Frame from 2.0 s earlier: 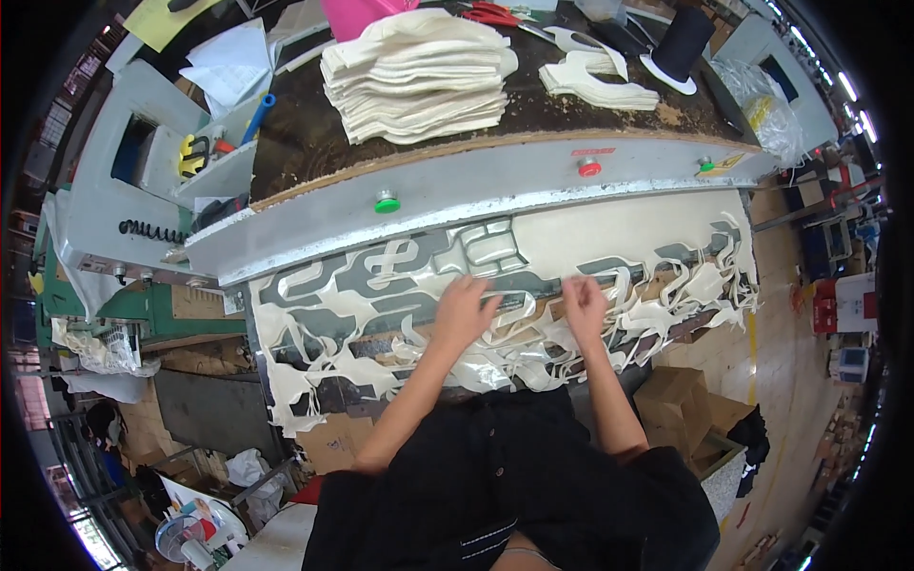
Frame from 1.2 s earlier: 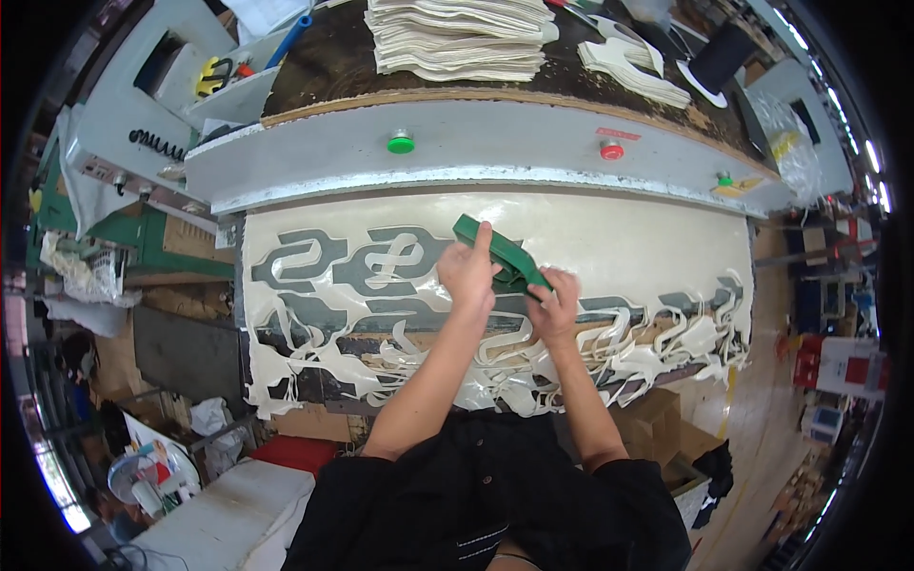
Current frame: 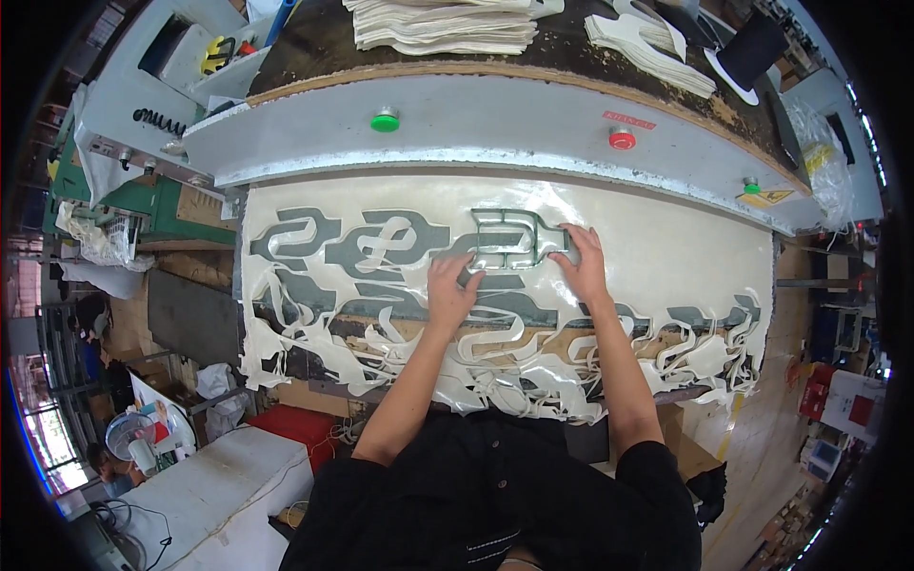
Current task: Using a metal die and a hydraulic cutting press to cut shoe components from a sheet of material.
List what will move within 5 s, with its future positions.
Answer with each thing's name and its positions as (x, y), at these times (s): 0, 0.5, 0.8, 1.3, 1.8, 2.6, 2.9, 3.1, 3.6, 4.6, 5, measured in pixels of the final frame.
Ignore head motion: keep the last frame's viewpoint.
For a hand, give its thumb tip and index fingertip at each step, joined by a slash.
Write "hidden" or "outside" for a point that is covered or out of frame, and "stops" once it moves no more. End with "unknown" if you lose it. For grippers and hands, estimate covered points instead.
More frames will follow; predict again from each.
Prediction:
green metal cutting die: (516, 238) (514, 241) (515, 241) (520, 241) hidden hidden hidden (530, 234) (539, 238) (432, 341) (497, 383)
large cream material sheet: (514, 293) (514, 293) (514, 293) (514, 293) (524, 300) (522, 313) (539, 304) (542, 299) (548, 287) stops
sliding press table: (507, 328) (507, 328) (507, 328) (507, 328) (517, 316) (512, 328) (528, 326) (536, 323) (544, 324) stops
cream U-shaped shoe component: hidden hidden hidden hidden hidden hidden hidden hidden hidden (453, 329) (514, 376)
left hand: (481, 272)/(473, 254) (478, 276)/(471, 259) (479, 275)/(473, 258) (478, 275)/(471, 251) (373, 188)/(357, 207) (449, 372)/(433, 351) (453, 383)/(434, 361) (481, 344)/(462, 331) (550, 255)/(549, 224) (434, 351)/(402, 314) (502, 389)/(477, 363)
right hand: (552, 255)/(561, 227) (550, 257)/(560, 229) (552, 257)/(562, 230) (553, 257)/(569, 228) (496, 391)/(508, 364) (511, 375)/(526, 356) (518, 382)/(531, 362) (543, 373)/(546, 360) (570, 268)/(573, 265) (573, 236)/(586, 228) (550, 342)/(561, 324)

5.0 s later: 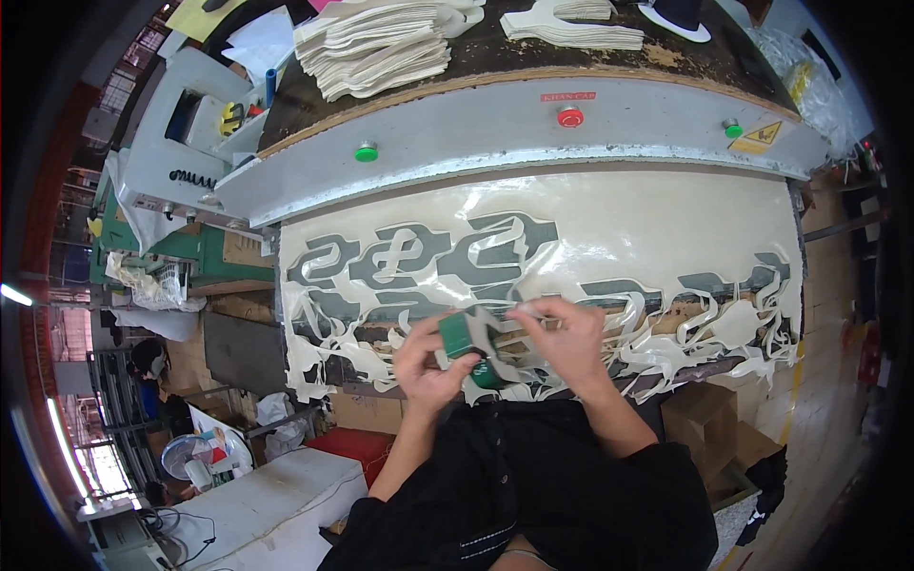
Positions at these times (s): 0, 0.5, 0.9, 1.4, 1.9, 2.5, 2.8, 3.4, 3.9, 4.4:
green metal cutting die: (470, 347) (473, 364) (482, 364) (480, 352) (451, 319) (410, 273) hidden hidden hidden hidden
large cream material sheet: (543, 278) (543, 278) (543, 278) (543, 278) (543, 278) (543, 278) (500, 254) (581, 215) stops
sliding press table: (543, 303) (543, 303) (543, 303) (543, 303) (543, 303) (543, 303) (498, 284) (571, 251) stops
cream U-shaped shoe component: (490, 343) (488, 350) (500, 354) (521, 343) (513, 291) (751, 222) (632, 275) (601, 186) (561, 10) (562, 16)
left hand: (478, 355)/(454, 333) (501, 385)/(468, 366) (512, 386)/(486, 360) (503, 370)/(494, 354) (440, 346)/(439, 322) (429, 292)/(417, 285) (473, 298)/(470, 284) (578, 181)/(573, 177) (525, 6)/(514, 8) (540, 36)/(522, 4)
right hand: (523, 309)/(529, 290) (622, 353)/(634, 346) (509, 357)/(505, 342) (505, 356)/(499, 329) (551, 276)/(544, 269) (736, 245)/(744, 239) (689, 269)/(697, 256) (588, 211)/(606, 169) outside (587, 42)/outside

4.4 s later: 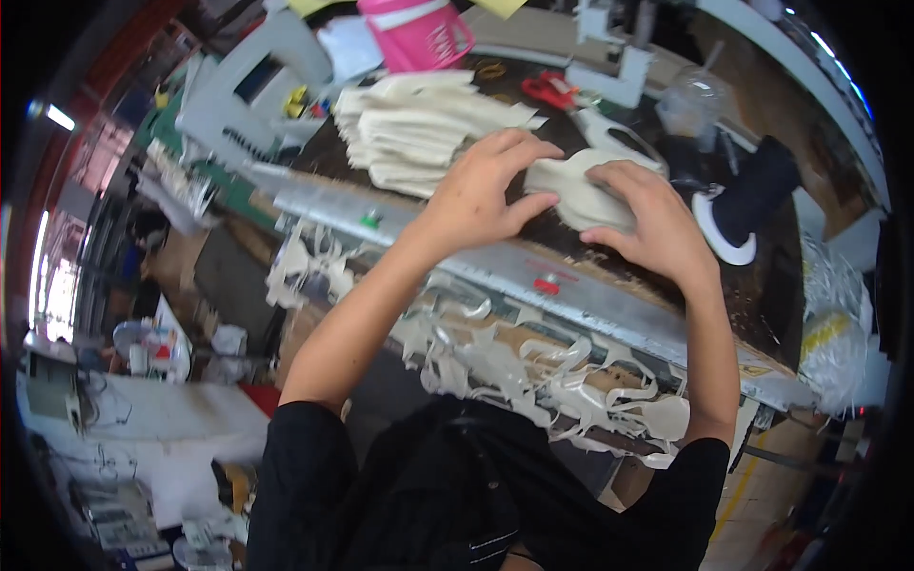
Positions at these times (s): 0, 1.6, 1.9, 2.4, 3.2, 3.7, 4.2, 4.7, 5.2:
left hand: (543, 205)/(545, 162) (328, 325)/(328, 316) (361, 412)/(366, 411) (403, 419)/(413, 419) (338, 371)/(345, 368) (330, 358)/(337, 353) (317, 362)/(323, 357) (297, 379)/(304, 376) (274, 367)/(276, 375)
right hand: (591, 223)/(599, 169) (445, 422)/(468, 408) (486, 455)/(493, 446) (503, 473)/(504, 470) (407, 381)/(413, 379) (368, 334)/(374, 334) (367, 316)/(373, 317) (362, 291)/(369, 294) (412, 372)/(415, 379)

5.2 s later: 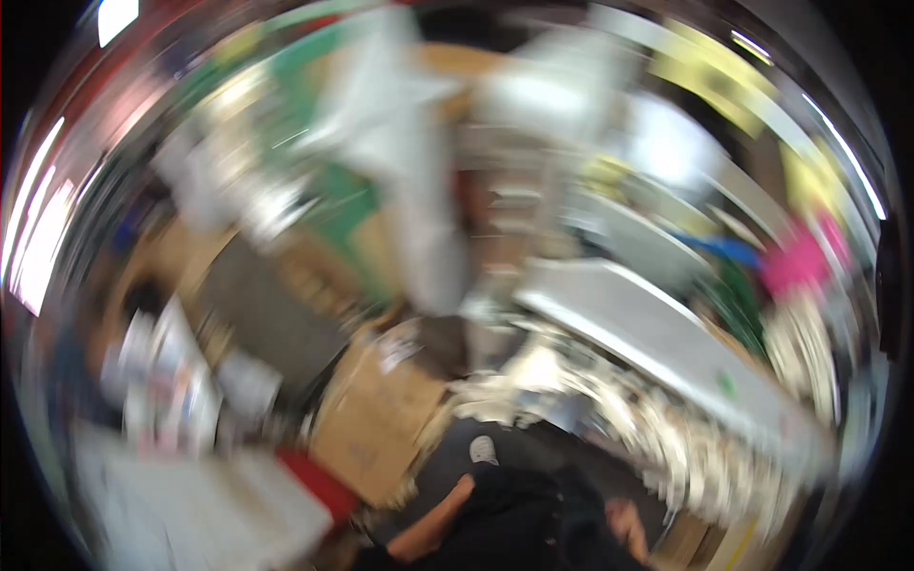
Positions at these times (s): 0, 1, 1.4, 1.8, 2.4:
left hand: (433, 493)/(435, 503) (618, 399)/(607, 405) (455, 523)/(456, 530) (422, 500)/(423, 506) (405, 457)/(406, 456)
right hand: (608, 498)/(602, 503) (644, 548)/(632, 547) (656, 473)/(650, 477) (573, 441)/(568, 439) (521, 436)/(520, 425)

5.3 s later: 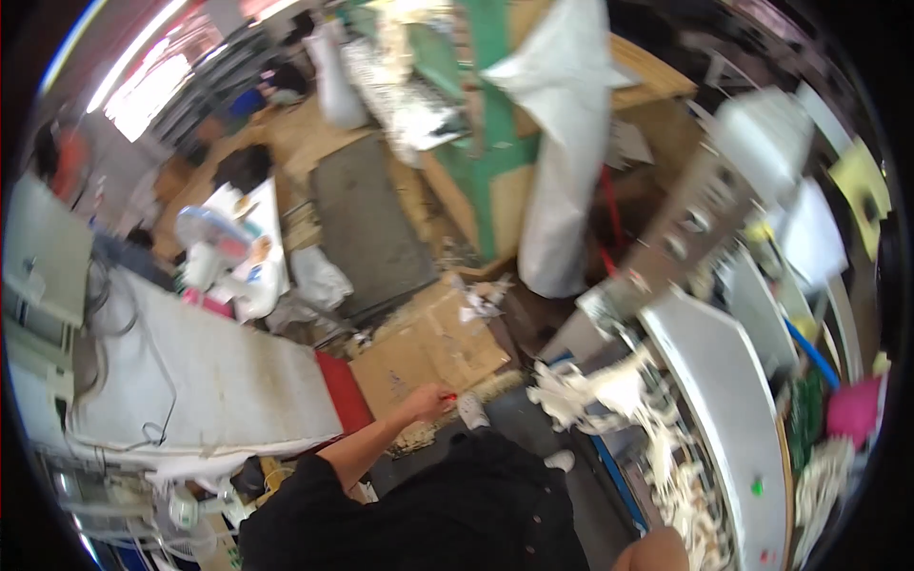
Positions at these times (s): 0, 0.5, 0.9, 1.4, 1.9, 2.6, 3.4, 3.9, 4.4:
small red packet: (447, 397) (589, 472) (693, 496) (708, 500) (711, 506) (716, 513) (693, 499) (695, 516) outside
left hand: (449, 405)/(451, 401) (587, 476)/(594, 470) (689, 502)/(702, 498) (701, 502)/(714, 498) (706, 501)/(722, 497) (704, 512)/(717, 510) (693, 492)/(693, 496) (696, 505)/(694, 513) outside

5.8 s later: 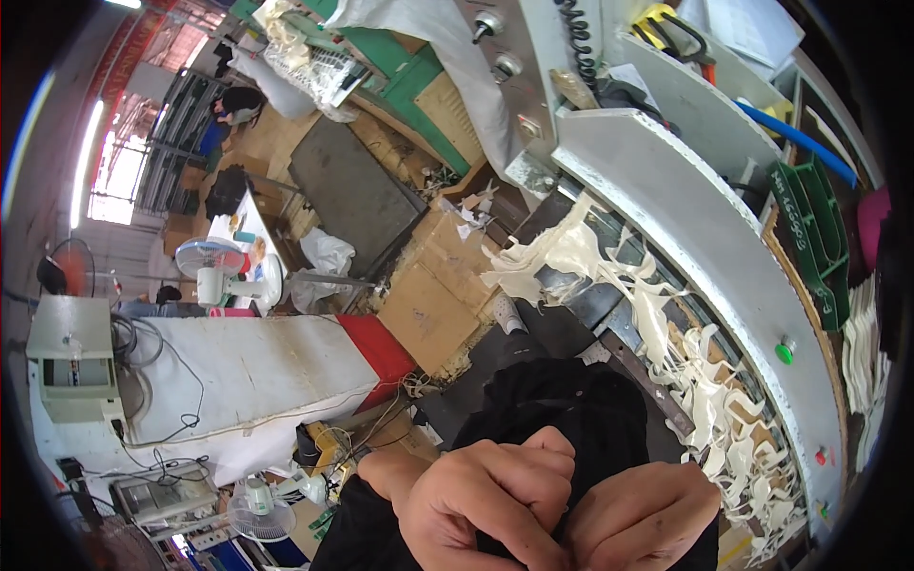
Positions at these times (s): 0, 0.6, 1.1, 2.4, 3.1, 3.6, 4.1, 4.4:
small white-capped bottle: hidden hidden hidden (754, 62) (703, 82) (723, 41) (671, 316) (641, 328)
left hand: outside outside (433, 427)/(483, 399) (289, 20)/(300, 3) (695, 86)/(703, 82) (715, 38)/(718, 19) (685, 337)/(692, 308) (672, 316)/(663, 306)
right hand: outside outside/(622, 565) (554, 419)/(523, 382) (501, 453)/(502, 452) (593, 417)/(587, 422) (577, 433)/(575, 428) (624, 344)/(600, 281) (589, 343)/(606, 317)

